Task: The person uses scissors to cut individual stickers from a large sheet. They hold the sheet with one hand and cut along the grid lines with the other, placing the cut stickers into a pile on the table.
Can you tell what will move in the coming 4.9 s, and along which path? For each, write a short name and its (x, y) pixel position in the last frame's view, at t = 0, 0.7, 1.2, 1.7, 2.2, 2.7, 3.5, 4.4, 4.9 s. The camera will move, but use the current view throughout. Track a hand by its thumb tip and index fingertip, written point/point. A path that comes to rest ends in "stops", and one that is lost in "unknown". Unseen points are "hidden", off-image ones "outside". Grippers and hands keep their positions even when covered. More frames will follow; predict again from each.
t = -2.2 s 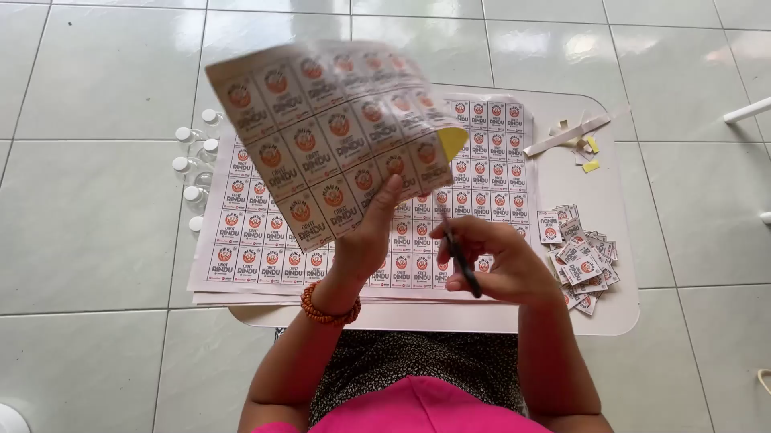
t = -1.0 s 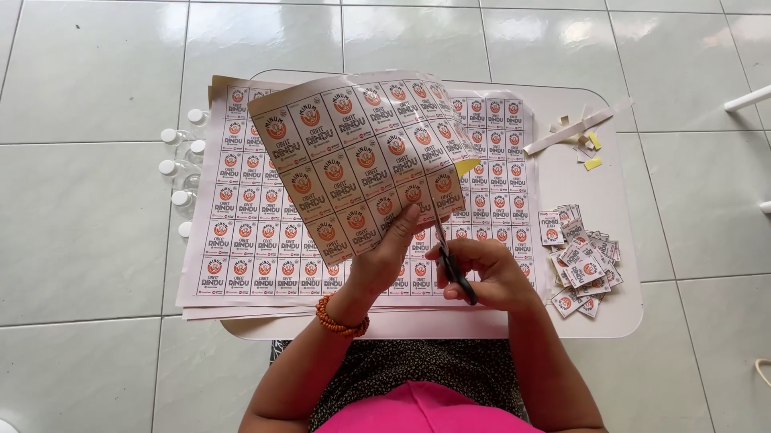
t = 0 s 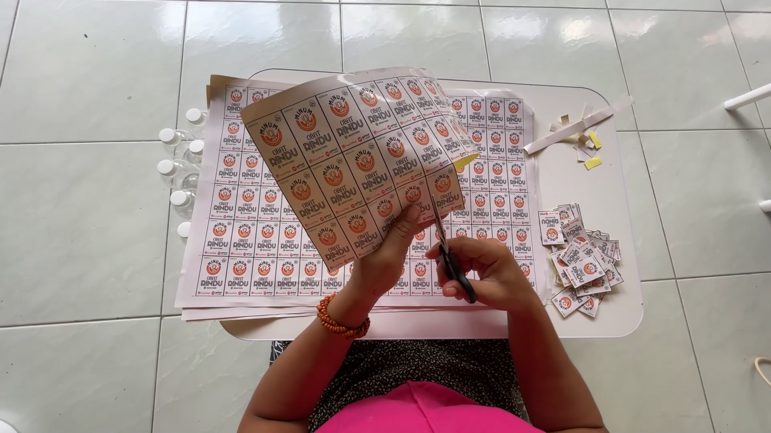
left hand: (415, 213)/(415, 184) (403, 201)/(416, 177) (402, 200)/(419, 180) (404, 203)/(420, 184) (403, 202)/(422, 186) (404, 201)/(421, 182) (409, 202)/(424, 183) (406, 206)/(422, 189) (411, 209)/(426, 195)
right hand: (440, 292)/(432, 259) (438, 283)/(429, 260) (440, 282)/(431, 259) (437, 284)/(431, 262) (439, 283)/(431, 263) (441, 281)/(431, 264) (442, 281)/(433, 266) (446, 275)/(434, 268) (444, 281)/(435, 269)

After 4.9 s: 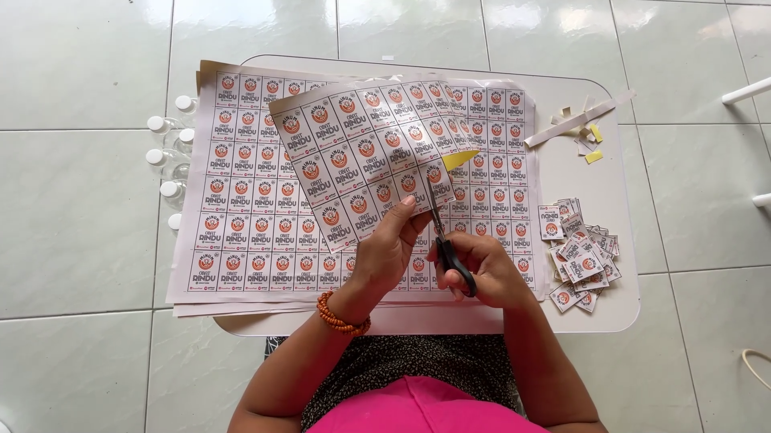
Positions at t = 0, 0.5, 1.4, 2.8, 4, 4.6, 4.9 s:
left hand: (410, 204)/(425, 188) (411, 204)/(426, 189) (411, 202)/(425, 187) (410, 206)/(421, 189) (401, 196)/(416, 187) (411, 202)/(424, 188) (411, 207)/(419, 222)
right hand: (443, 278)/(433, 265) (443, 278)/(433, 266) (447, 270)/(434, 264) (447, 269)/(438, 266) (429, 286)/(429, 258) (434, 279)/(422, 244) (441, 283)/(424, 260)

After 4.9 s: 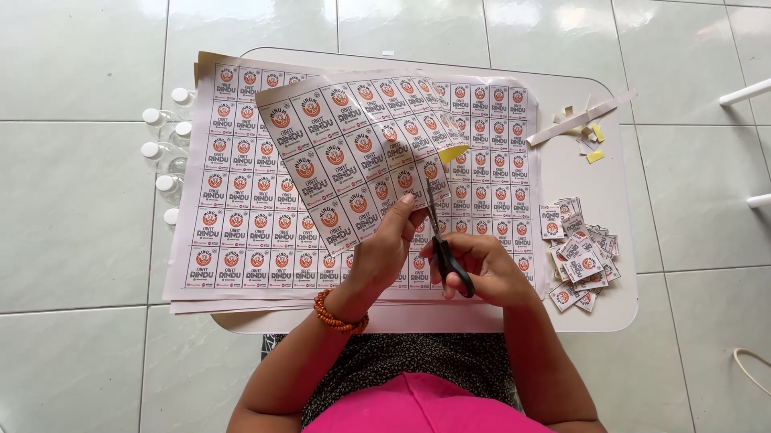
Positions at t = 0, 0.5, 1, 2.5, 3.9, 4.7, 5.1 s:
left hand: (412, 204)/(420, 220) (413, 205)/(422, 189) stops
right hand: (443, 281)/(425, 258) (445, 274)/(428, 259) (444, 275)/(429, 260) (442, 272)/(431, 257) stops

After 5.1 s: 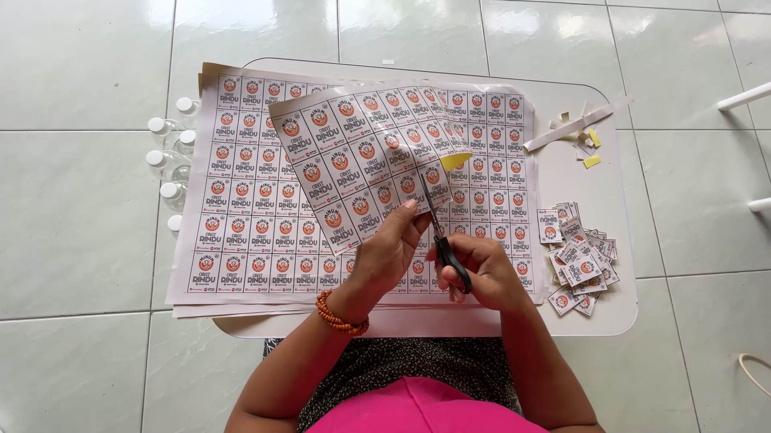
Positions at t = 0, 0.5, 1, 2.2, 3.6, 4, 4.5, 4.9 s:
partly cut sticker sheet: (370, 153) (372, 153) (372, 154) (380, 159) (384, 162) (388, 164) stops
left hand: (412, 207)/(422, 191) (415, 210)/(423, 192) (417, 210)/(425, 192) (424, 217)/(436, 204) (428, 224)/(435, 209) (429, 230)/(440, 216) stops
right hand: (442, 272)/(434, 262) (445, 269)/(436, 265) (443, 271)/(435, 265) (448, 262)/(437, 260) (451, 261)/(439, 260) stops

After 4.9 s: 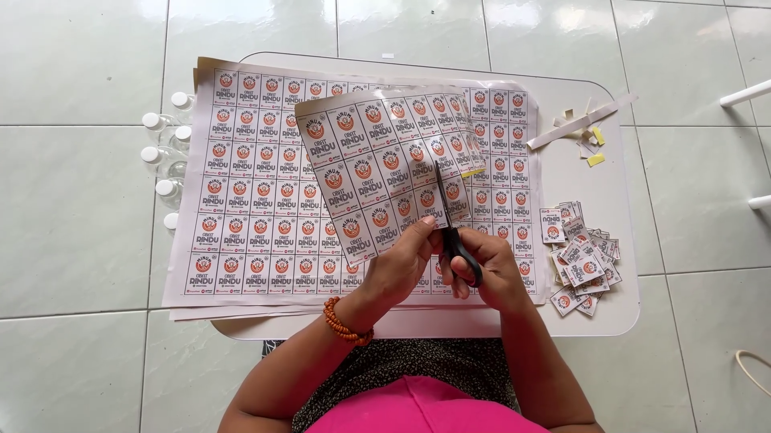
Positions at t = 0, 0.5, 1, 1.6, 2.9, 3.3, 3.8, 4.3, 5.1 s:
partly cut sticker sheet: (390, 162) (390, 162) (392, 162) (345, 129) (418, 141) (416, 140) (425, 141) (428, 134) (428, 133)
black-handled scissors: (449, 226) (449, 226) (449, 229) (489, 241) (619, 208) (436, 276) (442, 257) (438, 243) (438, 241)
left hand: (430, 229)/(442, 220) (430, 229)/(443, 223) (432, 226)/(448, 232) (332, 184)/(329, 160) (384, 192)/(393, 180) (389, 184)/(399, 171) (402, 195)/(412, 182) (407, 197)/(421, 181) (406, 197)/(422, 179)
right hand: (452, 257)/(443, 261) (451, 257)/(445, 261) (441, 264)/(441, 267) (485, 295)/(461, 244) (540, 225)/(605, 193) (441, 332)/(418, 277) (439, 304)/(429, 269) (439, 290)/(430, 264) (442, 284)/(432, 263)

